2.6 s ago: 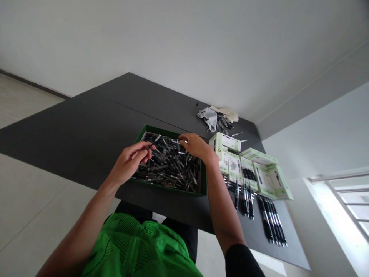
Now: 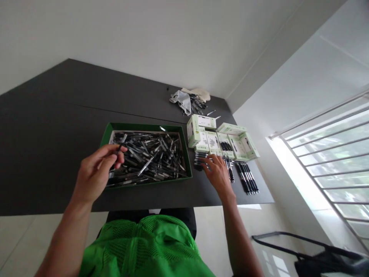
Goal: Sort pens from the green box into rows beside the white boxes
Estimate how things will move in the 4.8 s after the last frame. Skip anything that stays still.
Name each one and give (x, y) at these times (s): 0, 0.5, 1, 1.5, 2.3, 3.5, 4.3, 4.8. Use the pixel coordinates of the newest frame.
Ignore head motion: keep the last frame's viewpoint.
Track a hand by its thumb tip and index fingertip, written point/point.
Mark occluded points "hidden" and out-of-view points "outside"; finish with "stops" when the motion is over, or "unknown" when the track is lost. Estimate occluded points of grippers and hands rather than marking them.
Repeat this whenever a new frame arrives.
black pen body with refill: (117, 151) (113, 154) (131, 167) (127, 168) (124, 170) (126, 172) (125, 173) (124, 175)
pen barrel with black grip: (201, 168) (202, 167) (168, 162) (162, 161) (147, 164) (153, 169) (148, 169) (148, 172)
left hand: (118, 154)/(125, 151) (119, 156)/(127, 153) (140, 168)/(146, 161) (140, 168)/(147, 161) (140, 169)/(147, 162) (140, 171)/(150, 163) stops
right hand: (202, 163)/(199, 161) (202, 159)/(199, 158) (172, 161)/(171, 160) (168, 159)/(166, 159) (146, 164)/(146, 162) (150, 166)/(156, 173) (146, 168)/(152, 171) (142, 170)/(153, 180)

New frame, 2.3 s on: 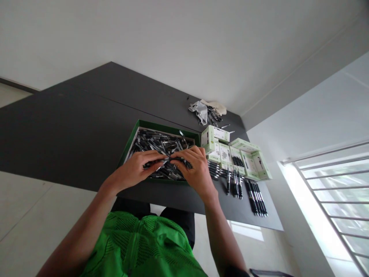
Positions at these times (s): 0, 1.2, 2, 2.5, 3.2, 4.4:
black pen body with refill: (156, 161) (157, 163) (156, 164) (157, 165) (196, 175) (265, 204)
pen barrel with black grip: (179, 159) (181, 165) (177, 164) (176, 167) (188, 161) (261, 191)
left hand: (164, 164)/(169, 159) (164, 166)/(172, 161) (164, 166)/(171, 160) (164, 166)/(171, 162) (191, 172)/(197, 177) (193, 204)/(202, 201)
right hand: (171, 160)/(170, 159) (173, 163)/(176, 171) (170, 164)/(173, 168) (167, 165)/(174, 176) (192, 184)/(192, 178) (266, 200)/(267, 203)

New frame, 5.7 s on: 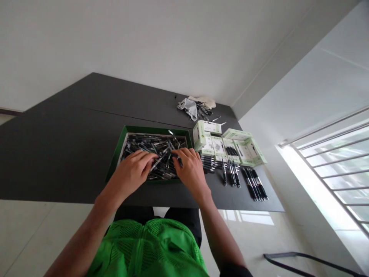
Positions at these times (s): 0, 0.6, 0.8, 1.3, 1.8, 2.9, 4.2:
black pen body with refill: (224, 173) (224, 173) (224, 173) (225, 172) (215, 163) (165, 176) (168, 179)
left hand: (153, 160)/(159, 158) (158, 161)/(163, 158) (160, 162)/(164, 159) (159, 163)/(164, 160) (165, 168)/(171, 162) (169, 178)/(175, 175) (169, 180)/(174, 177)
right hand: (174, 159)/(171, 155) (179, 156)/(175, 156) (211, 164)/(206, 163) (226, 177)/(228, 176) (213, 176)/(212, 173) (212, 146)/(211, 146) (188, 163)/(187, 165)

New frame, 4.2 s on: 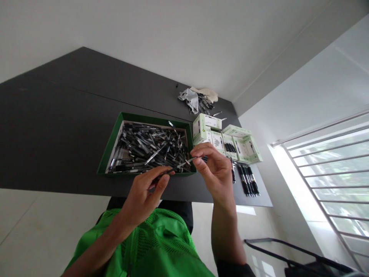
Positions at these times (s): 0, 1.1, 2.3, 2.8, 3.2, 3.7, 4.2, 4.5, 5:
black pen body with refill: (167, 172) (166, 174) (169, 176) (172, 179) (168, 182) stops
pen barrel with black grip: hidden hidden (207, 164) (218, 167) (216, 168) (210, 174) (204, 177) (193, 179) (197, 178)
left hand: (169, 174)/(173, 171) (168, 176)/(173, 172) (172, 177)/(176, 175) (176, 180)/(179, 175) (174, 182)/(177, 176) (174, 184)/(177, 178) (175, 185)/(179, 179) stops
right hand: (192, 158)/(192, 160) (212, 159)/(209, 157) (208, 164)/(206, 163) (221, 170)/(222, 169) (225, 168)/(218, 168) (216, 171)/(210, 171) (206, 176)/(204, 173) (192, 178)/(191, 176) (196, 179)/(196, 177)

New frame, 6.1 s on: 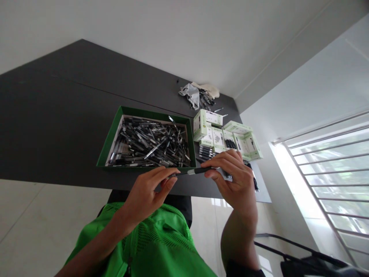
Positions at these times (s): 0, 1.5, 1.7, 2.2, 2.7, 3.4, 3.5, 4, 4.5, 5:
black pen body with refill: (168, 177) (166, 176) (165, 174) (165, 176) (157, 170) (142, 165) (145, 165) (145, 166) (148, 165) (156, 166)
pen barrel with black grip: (202, 170) (241, 166) (235, 164) (228, 162) (231, 157) (205, 169) (211, 168) (206, 166) hidden hidden
pen barrel with black grip: hidden hidden hidden hidden hidden hidden hidden hidden (206, 166) (223, 167)
left hand: (175, 178)/(179, 173) (172, 177)/(176, 171) (172, 177)/(176, 171) (171, 177)/(175, 171) (163, 171)/(167, 168) (149, 165)/(153, 163) (150, 166)/(154, 164) (150, 166)/(154, 164) (153, 166)/(157, 164) (161, 168)/(164, 165)
right hand: (201, 171)/(200, 169) (245, 157)/(230, 164) (236, 152)/(228, 162) (235, 153)/(222, 159) (244, 156)/(231, 157) (204, 167)/(202, 168) (208, 166)/(205, 167) (210, 165)/(206, 167) (207, 164)/(203, 166) (226, 167)/(218, 166)

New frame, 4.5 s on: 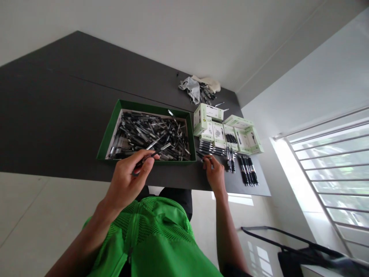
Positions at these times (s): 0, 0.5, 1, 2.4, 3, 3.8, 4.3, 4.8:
black pen body with refill: (148, 157) (156, 158) (161, 166) (171, 170) (175, 172) (179, 172) stops
pen barrel with black grip: (206, 160) (224, 159) (211, 157) (190, 163) (193, 167) (196, 164) stops
left hand: (153, 157)/(157, 157) (161, 160)/(164, 157) (166, 168)/(170, 162) (177, 172)/(182, 166) (182, 173)/(188, 169) (183, 174)/(191, 168) (184, 173)/(190, 169) (184, 171)/(192, 165)
right hand: (208, 158)/(203, 160) (227, 160)/(219, 159) (214, 155)/(203, 157) (184, 164)/(185, 168) (191, 173)/(183, 158) (188, 171)/(187, 160) (187, 171)/(187, 163) (190, 166)/(185, 163)

